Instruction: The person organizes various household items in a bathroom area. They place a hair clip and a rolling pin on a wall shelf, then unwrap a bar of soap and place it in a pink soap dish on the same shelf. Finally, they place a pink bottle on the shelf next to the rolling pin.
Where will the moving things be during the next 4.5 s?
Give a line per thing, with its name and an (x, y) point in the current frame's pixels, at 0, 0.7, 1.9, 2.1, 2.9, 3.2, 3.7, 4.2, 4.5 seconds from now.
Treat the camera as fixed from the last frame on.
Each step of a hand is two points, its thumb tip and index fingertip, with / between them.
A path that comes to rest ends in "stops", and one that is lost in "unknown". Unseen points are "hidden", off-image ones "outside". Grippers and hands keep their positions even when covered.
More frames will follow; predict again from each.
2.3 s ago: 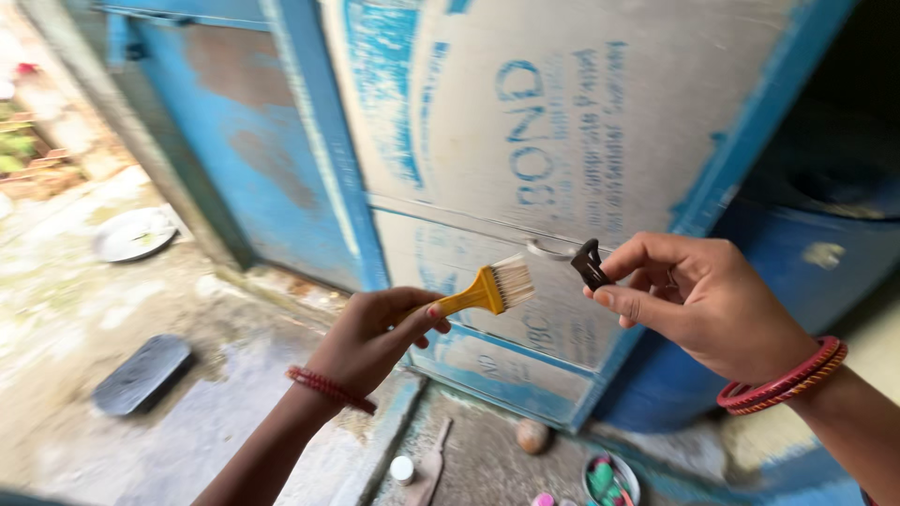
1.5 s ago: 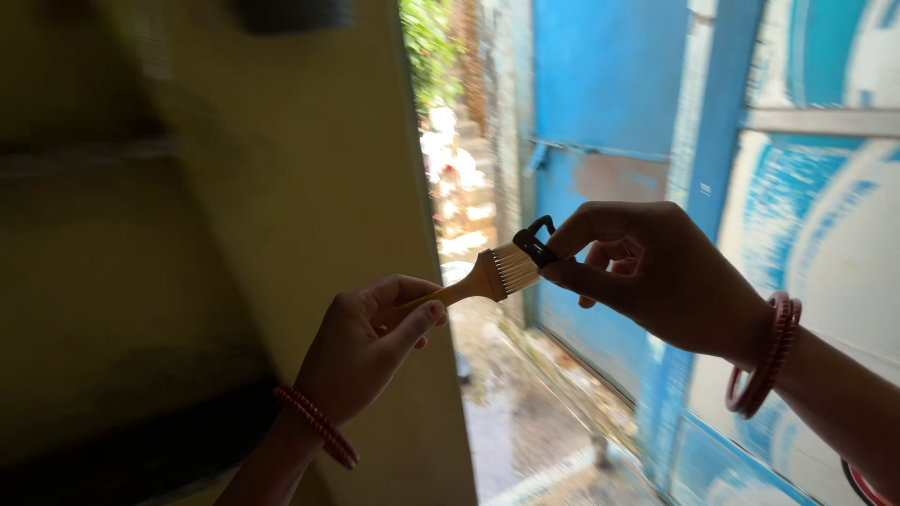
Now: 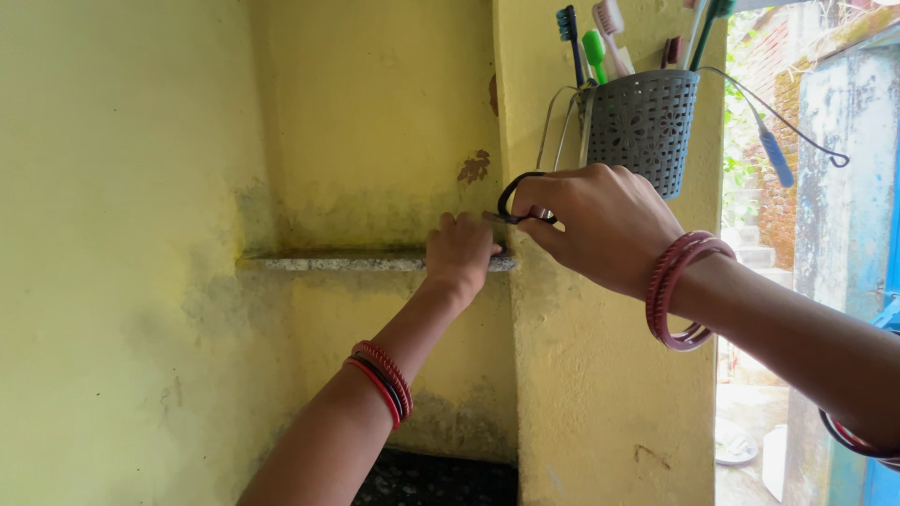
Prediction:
small yellow brush: hidden (494, 256) hidden hidden (548, 206) (548, 206) hidden hidden hidden
black hair clip: (517, 201) (450, 174) (489, 213) (494, 219) (512, 202) (512, 202) hidden hidden hidden
left hand: (497, 255)/(473, 254) (480, 267)/(464, 260) (473, 229)/(465, 228) (475, 219)/(465, 225) (519, 305)/(516, 311) outside outside unknown
right hand: (526, 223)/(526, 217) (470, 179)/(464, 183) (503, 203)/(496, 200) (511, 194)/(498, 190) (629, 375)/(630, 365) outside outside unknown

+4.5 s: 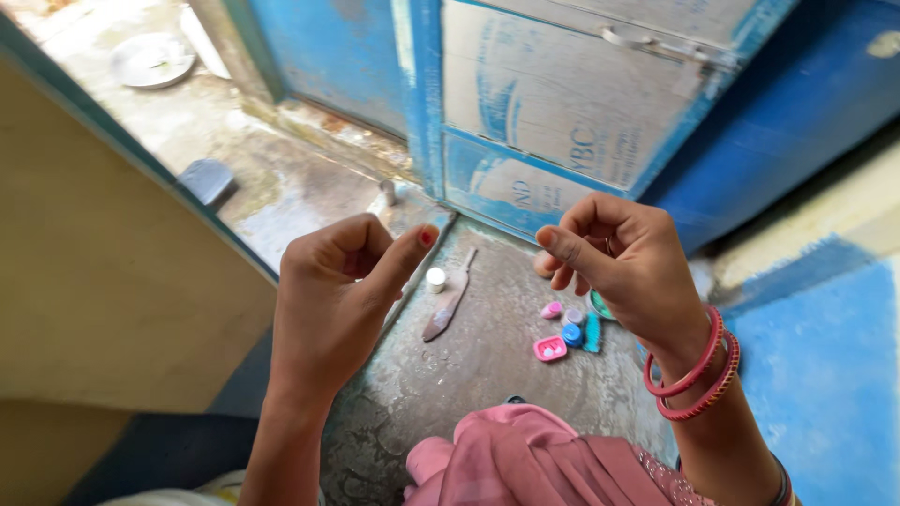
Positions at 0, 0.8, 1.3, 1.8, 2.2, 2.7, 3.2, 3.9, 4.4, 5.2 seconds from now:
wooden washing paddle: (449, 301) (449, 301) (449, 301) (449, 301) (449, 301) (449, 301) (459, 282) (471, 272) (488, 251) (548, 217)
left hand: (426, 233)/(389, 288) (567, 276)/(544, 276) (489, 286)/(483, 281) (458, 301)/(453, 297) (450, 316)/(443, 305) (445, 326)/(428, 306) (445, 326)/(429, 313) (450, 330)/(442, 305) (465, 319)/(464, 289) (510, 274)/(511, 230)
right hand: (549, 236)/(558, 248) (607, 283)/(609, 294) (538, 270)/(539, 279) (471, 286)/(472, 292) (456, 310)/(455, 312) (447, 327)/(450, 320) (449, 333)/(448, 324) (456, 315)/(458, 320) (478, 299)/(479, 306) (529, 252)/(525, 258)

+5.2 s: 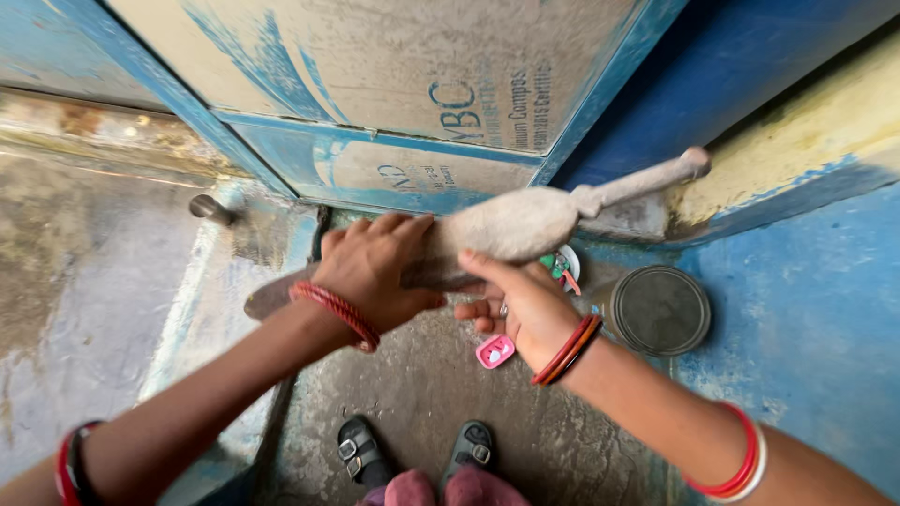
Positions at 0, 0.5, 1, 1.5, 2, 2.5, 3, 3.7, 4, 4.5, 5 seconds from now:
left hand: (440, 307)/(428, 212) (452, 237)/outside unknown
right hand: (470, 258)/(466, 268) (590, 52)/(506, 115) unknown

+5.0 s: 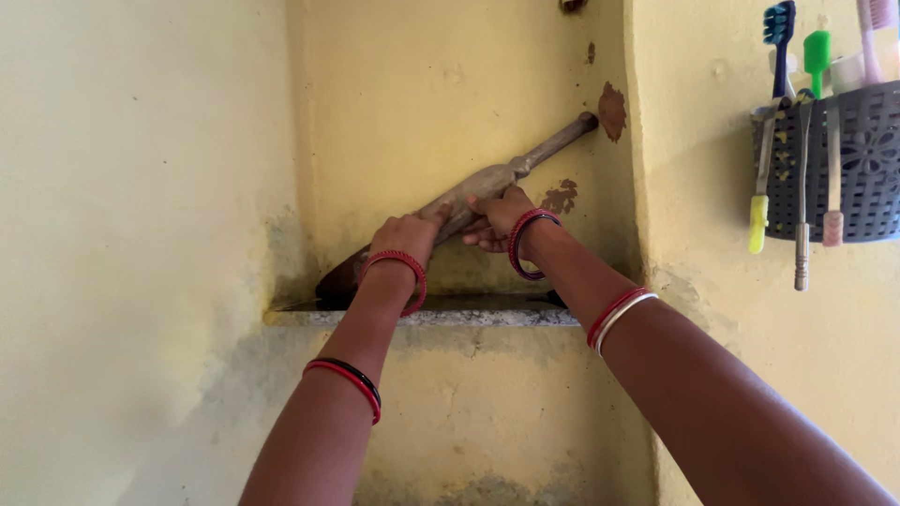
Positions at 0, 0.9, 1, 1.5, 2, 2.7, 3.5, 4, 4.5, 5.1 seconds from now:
wooden washing paddle: (457, 204) (467, 219) (470, 224) (519, 252) (519, 252) hidden hidden hidden hidden hidden
left hand: (414, 244)/(445, 202) (417, 260)/(456, 222) (414, 277)/(448, 236) (459, 337)/(478, 311) outside unknown
right hand: (469, 198)/(477, 212) (507, 256)/(510, 245) (517, 276)/(515, 268) (564, 373)/(558, 383) outside unknown

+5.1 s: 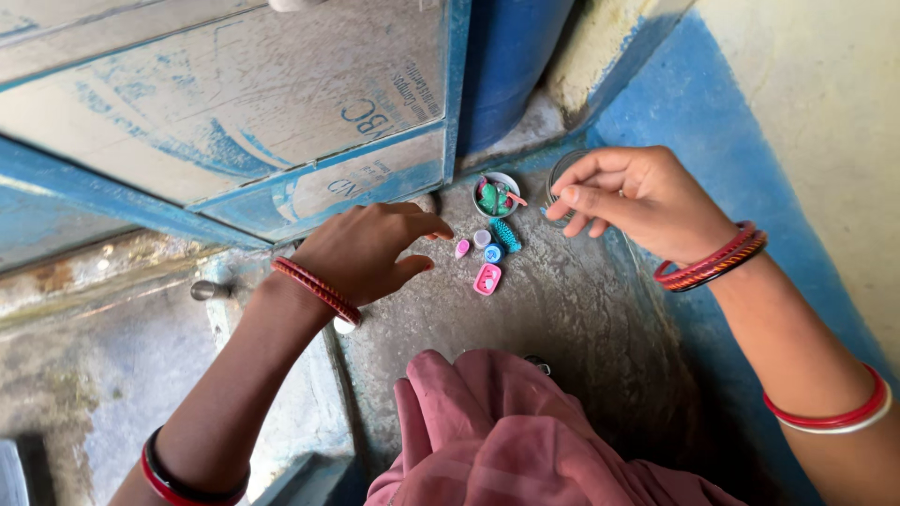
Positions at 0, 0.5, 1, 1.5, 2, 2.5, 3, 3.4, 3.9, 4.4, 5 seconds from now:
round dark bucket lid: (567, 171) (567, 171) (567, 171) (567, 171) (567, 171) (567, 171) (567, 171) (567, 171) (581, 223) (592, 217) (581, 221)
left hand: (431, 269)/(447, 238) (517, 241)/(535, 226) (544, 213)/(558, 201) (501, 211)/(518, 204) (489, 228)/(502, 223) (490, 237)/(496, 235) (489, 249)/(498, 246) (521, 236)/(527, 233) (574, 203)/(560, 192) (571, 202)/(569, 184) (558, 218)/(548, 196)
right hand: (571, 191)/(557, 193) (633, 214)/(618, 214) (615, 195)/(604, 196) (534, 193)/(529, 195) (508, 218)/(505, 218) (501, 229)/(497, 228) (502, 239)/(498, 239) (535, 225)/(534, 222) (599, 214)/(613, 210) (622, 214)/(645, 217) (611, 212)/(638, 214)

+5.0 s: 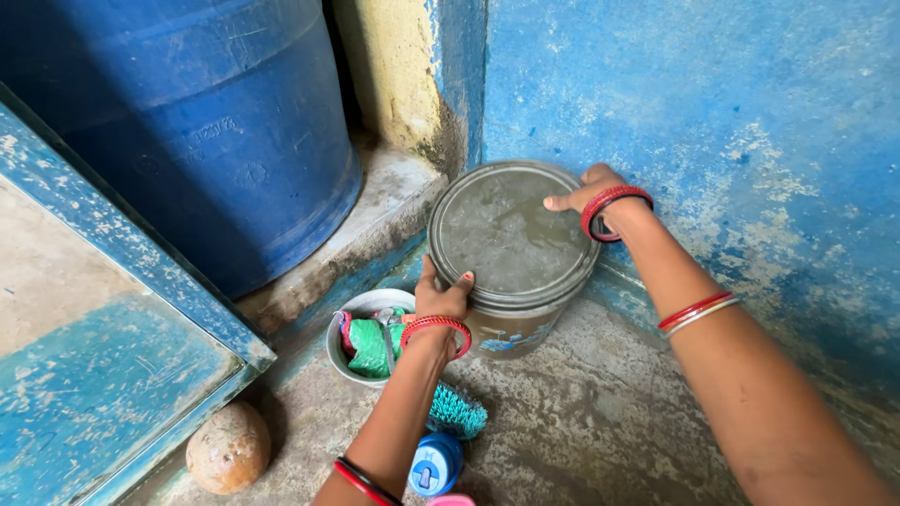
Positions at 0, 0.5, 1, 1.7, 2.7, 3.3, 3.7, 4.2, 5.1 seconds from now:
round dark bucket lid: (513, 232) (510, 214) (696, 281) (654, 394) (615, 428) (617, 416) stops
left hand: (469, 273)/(426, 255) (462, 294)/(442, 274) (464, 299)/(448, 290) (490, 301)/(446, 301) (492, 304)/(437, 299) (491, 306)/(424, 272) (488, 303)/(468, 258) (487, 262)/(460, 219) (467, 219)/(452, 213)
right hand: (545, 203)/(585, 184) (544, 152)/(552, 132) (675, 227)/(684, 182) (596, 345)/(597, 345) (531, 401)/(556, 393) (513, 275)/(512, 274) (548, 230)/(552, 229) (536, 231)/(556, 221) (549, 218)/(556, 218)

